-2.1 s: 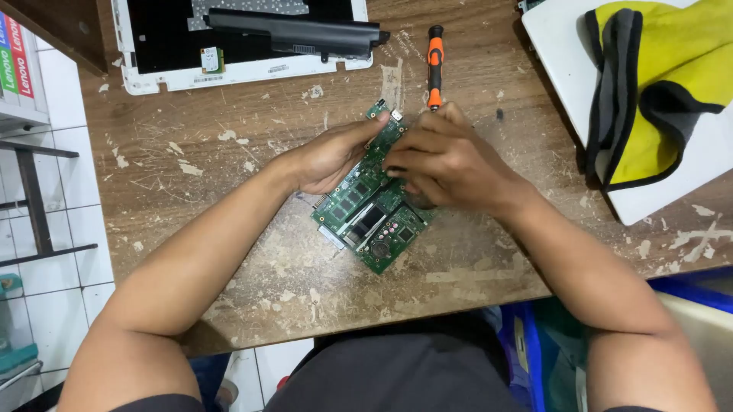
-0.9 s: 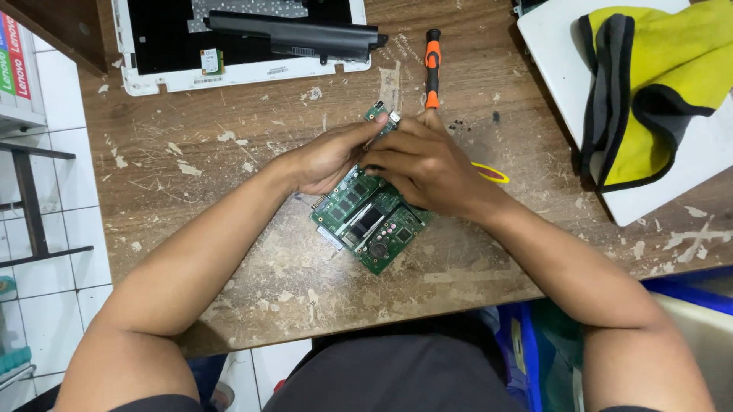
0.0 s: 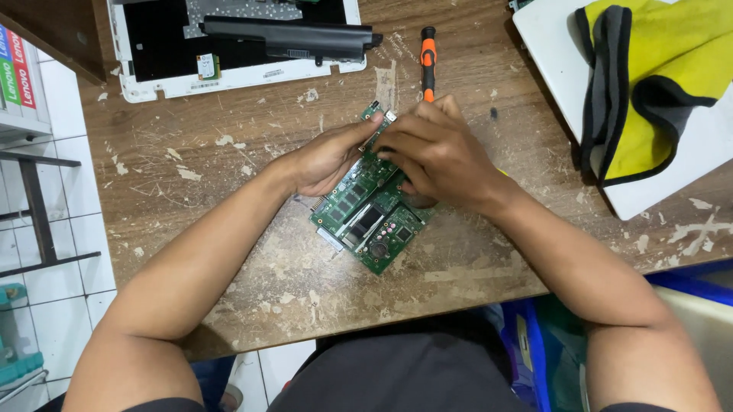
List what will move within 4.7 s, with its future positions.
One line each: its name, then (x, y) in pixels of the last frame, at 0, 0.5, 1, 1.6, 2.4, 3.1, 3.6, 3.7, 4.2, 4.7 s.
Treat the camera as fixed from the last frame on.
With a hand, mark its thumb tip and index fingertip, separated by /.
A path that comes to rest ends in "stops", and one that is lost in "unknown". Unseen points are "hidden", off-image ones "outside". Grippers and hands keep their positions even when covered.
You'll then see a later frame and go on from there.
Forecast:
green laptop motherboard: (372, 203) (373, 203) (373, 203) (373, 202) (372, 203) (365, 213) stops
small black brush: (386, 150) (376, 165) (373, 167) (388, 145) (413, 123) (404, 123) (413, 119) (406, 132) stops
left hand: (383, 115)/(402, 119) (385, 112)/(398, 117) (385, 115)/(399, 116) (378, 115)/(387, 119) (378, 113)/(385, 113) (376, 122)/(392, 121) (371, 124)/(394, 131) (379, 139)/(396, 141) (384, 193)/(399, 156) (389, 199)/(405, 161)
right hand: (380, 154)/(375, 145) (368, 167)/(360, 160) (367, 167)/(361, 162) (385, 148)/(381, 144) (405, 127)/(403, 124) (396, 122)/(392, 121) (404, 123)/(399, 120) (397, 130)/(393, 130) (397, 138)/(395, 136) (401, 134)/(398, 131)

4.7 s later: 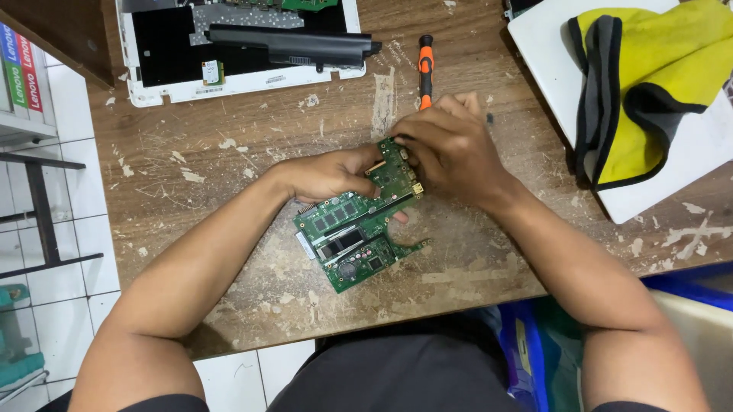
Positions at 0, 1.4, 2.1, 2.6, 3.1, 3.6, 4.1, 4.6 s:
small black brush: (404, 137) (422, 181) (406, 186) (419, 180) (413, 173) (400, 171) (398, 172) (388, 179)
left hand: (386, 200)/(403, 165) (368, 185)/(389, 155) (376, 188)/(399, 160) (362, 184)/(383, 159) (370, 182)/(392, 163) (366, 186)/(389, 165) (362, 185)/(389, 166) (371, 122)/(389, 135)
right hand: (398, 138)/(395, 135) (416, 190)/(400, 183) (404, 193)/(389, 191) (419, 184)/(404, 182) (410, 178)/(400, 175) (398, 173)/(385, 170) (396, 169)/(386, 169) (381, 182)/(373, 178)

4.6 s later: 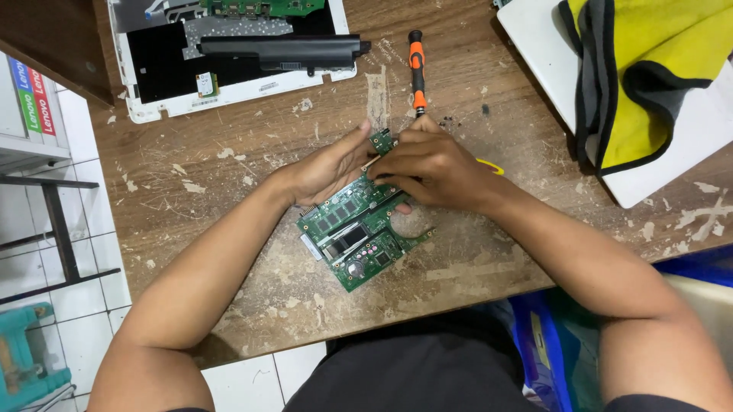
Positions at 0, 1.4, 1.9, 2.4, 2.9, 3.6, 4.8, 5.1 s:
small black brush: (384, 177) (388, 181) (398, 171) (389, 184) (384, 181) (382, 166) (386, 182) (376, 186)
left hand: (363, 122)/(384, 134) (354, 110)/(382, 142) stops
right hand: (377, 181)/(368, 178) (385, 184)/(372, 183) (395, 172)/(383, 172) (385, 191)/(374, 185) (380, 186)/(367, 181) (378, 164)/(369, 164) (380, 192)/(372, 185) (370, 191)/(359, 188)

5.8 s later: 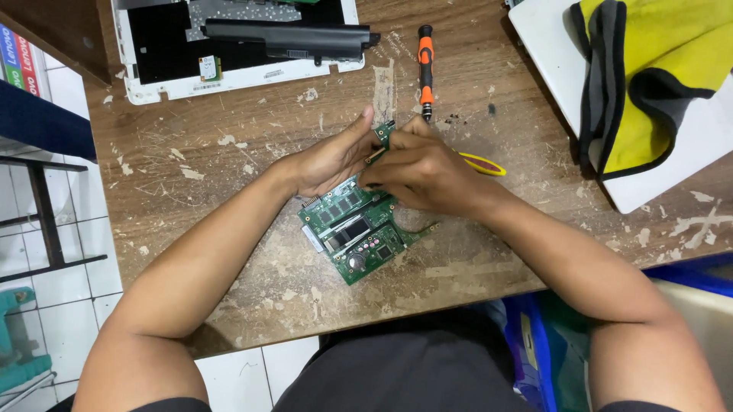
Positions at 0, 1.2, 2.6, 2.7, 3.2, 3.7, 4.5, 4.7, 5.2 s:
small black brush: (373, 185) (368, 175) (373, 199) (368, 200) (361, 192) (349, 189) (324, 216) (308, 228) (310, 229)
left hand: (368, 104)/(391, 131) (366, 101)/(384, 118) (363, 105)/(384, 119) (367, 100)/(387, 117) (367, 99)/(407, 152) (369, 100)/(410, 163) (364, 103)/(396, 153) (360, 109)/(390, 143) (367, 101)/(400, 146)
right hand: (368, 181)/(355, 184) (366, 163)/(352, 169) (375, 189)/(361, 199) (370, 189)/(354, 199) (353, 188)/(342, 191) (345, 187)/(338, 189) (317, 213)/(311, 219) (300, 224)/(296, 229) (307, 223)/(299, 227)

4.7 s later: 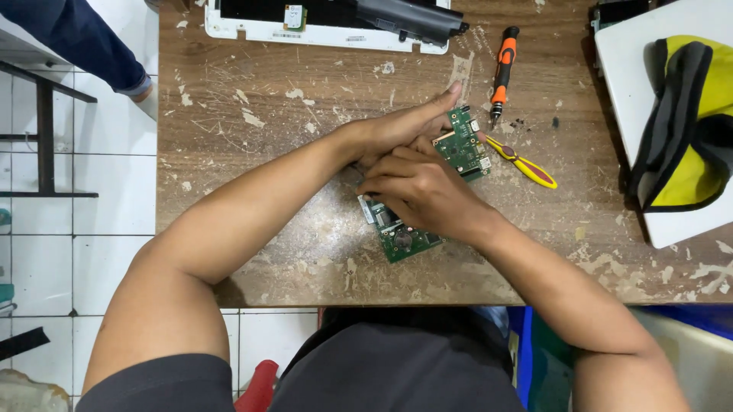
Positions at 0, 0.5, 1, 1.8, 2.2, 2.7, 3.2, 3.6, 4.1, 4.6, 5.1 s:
green laptop motherboard: (419, 192) (420, 193) (421, 193) (420, 192) (421, 189) (421, 188) (429, 173) (439, 138) (435, 127) stops
small black brush: (373, 195) (374, 197) (367, 192) (380, 204) (392, 205) (396, 222) (440, 191) (504, 131) (488, 137) (458, 149) (471, 144)
left hand: (456, 88)/(456, 133) (458, 83)/(466, 138) (453, 75)/(461, 106) (451, 82)/(453, 94) (453, 82)/(449, 91) (452, 85)/(447, 87) (434, 129)/(442, 115) (458, 96)/(451, 87) (438, 80)/(460, 72) (444, 82)/(445, 80) (460, 77)/(431, 86)
right hand: (365, 189)/(362, 193) (372, 190)/(364, 192) (363, 191)/(356, 188) (376, 211)/(369, 204) (387, 213)/(381, 206) (393, 225)/(388, 221) (430, 200)/(426, 192) (487, 136)/(482, 131) (475, 141)/(474, 136) (452, 147)/(453, 144) (462, 138)/(459, 136)

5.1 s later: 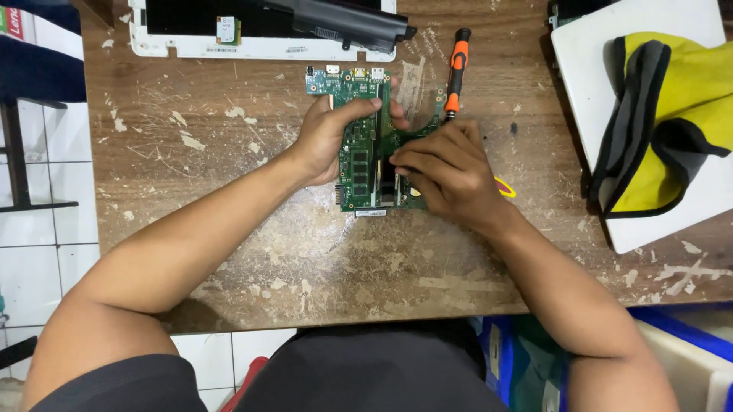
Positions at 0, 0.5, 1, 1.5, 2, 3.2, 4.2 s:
small black brush: (405, 168) (394, 188) (407, 164) (406, 177) (396, 185) (420, 151) (455, 146)
left hand: (392, 97)/(373, 101) (382, 104)/(396, 95) (381, 108)/(393, 100) (387, 113)/(400, 101) (387, 108)/(398, 105) (387, 110)/(394, 107) (389, 110)/(405, 97)
right hand: (396, 162)/(393, 160) (386, 190)/(382, 184) (399, 158)/(398, 155) (399, 172)/(399, 172) (393, 181)/(390, 181) (410, 149)/(409, 145) (437, 148)/(440, 147)

